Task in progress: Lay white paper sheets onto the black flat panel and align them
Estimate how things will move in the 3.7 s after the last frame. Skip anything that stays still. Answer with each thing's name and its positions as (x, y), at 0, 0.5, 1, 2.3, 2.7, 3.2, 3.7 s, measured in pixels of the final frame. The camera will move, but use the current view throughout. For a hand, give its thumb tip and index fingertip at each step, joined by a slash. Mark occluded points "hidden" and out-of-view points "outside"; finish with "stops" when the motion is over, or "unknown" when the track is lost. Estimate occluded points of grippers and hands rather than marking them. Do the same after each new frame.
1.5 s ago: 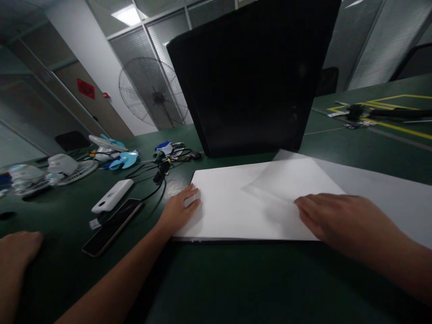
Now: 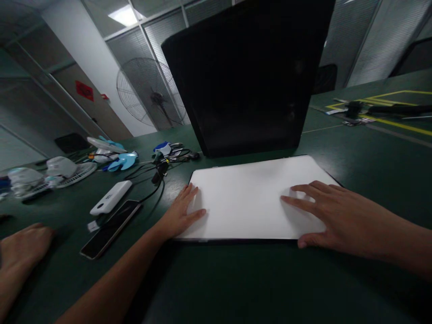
left hand: (205, 211)/(199, 189) (207, 212)/(199, 191) (208, 181)/(202, 170) (204, 175)/(201, 171) (203, 175)/(201, 172) (194, 171)/(193, 168) (197, 204)/(193, 185)
right hand: (300, 239)/(282, 197) (306, 190)/(301, 173) (314, 185)/(309, 169) (372, 238)/(337, 196) (371, 236)/(338, 199) (371, 237)/(337, 198) (350, 193)/(350, 181)

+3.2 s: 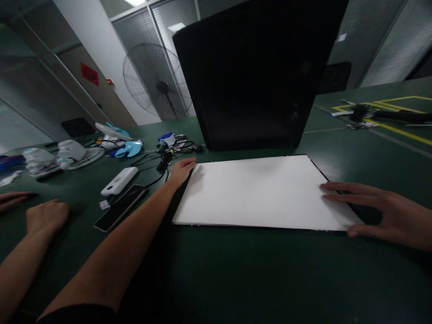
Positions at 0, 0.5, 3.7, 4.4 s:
left hand: (198, 162)/(197, 159) (199, 191)/(196, 175) (237, 275)/(246, 239) (237, 249)/(245, 206)
right hand: (350, 230)/(326, 195) (338, 191)/(341, 182) unknown

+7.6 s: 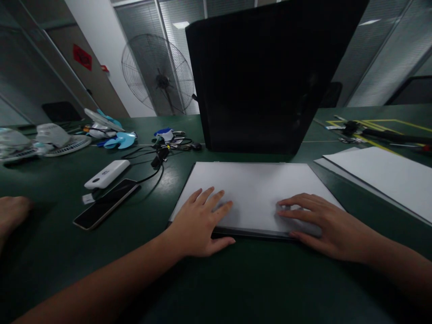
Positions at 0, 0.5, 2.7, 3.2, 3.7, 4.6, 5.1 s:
translucent white sheet: (257, 197) (256, 197) (268, 198) stops
white paper sheet: (390, 176) (390, 176) (390, 176) (390, 176) (390, 176) (359, 189) (334, 199)
left hand: (233, 241)/(233, 203) (232, 238)/(230, 208) (233, 237)/(232, 207) (233, 236)/(233, 207) (233, 238)/(237, 206) (234, 243)/(237, 210) (232, 224)/(236, 209)
right hand: (296, 236)/(277, 215) (295, 237)/(275, 206) unknown

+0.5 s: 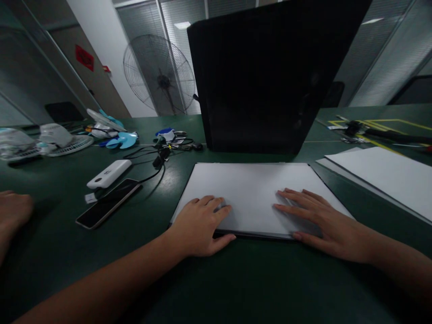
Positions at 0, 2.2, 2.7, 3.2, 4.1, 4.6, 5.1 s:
translucent white sheet: (258, 197) (270, 198) (270, 198) (270, 198) (270, 198) (270, 198) hidden
white paper sheet: (391, 176) (391, 176) (391, 176) (391, 176) (361, 189) (339, 199) (290, 200)
left hand: (234, 237)/(232, 208) (234, 237)/(234, 207) (234, 236)/(234, 207) (235, 238)/(238, 206) (236, 243)/(239, 210) (233, 224)/(238, 209) (213, 207)/(216, 207)

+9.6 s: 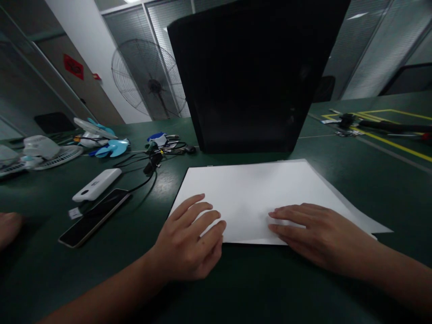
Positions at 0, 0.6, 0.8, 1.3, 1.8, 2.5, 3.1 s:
translucent white sheet: (270, 200) (260, 201) stops
left hand: (220, 236)/(227, 226) (228, 246)/(232, 228) (228, 245)/(231, 225) (227, 248)/(232, 217) (231, 250)/(237, 210) stops
right hand: (290, 236)/(269, 228) (283, 245)/(265, 235) (282, 247)/(264, 234) (283, 248)/(262, 235) (284, 254)/(261, 234) (339, 176)/(328, 169) (353, 164)/(341, 171)

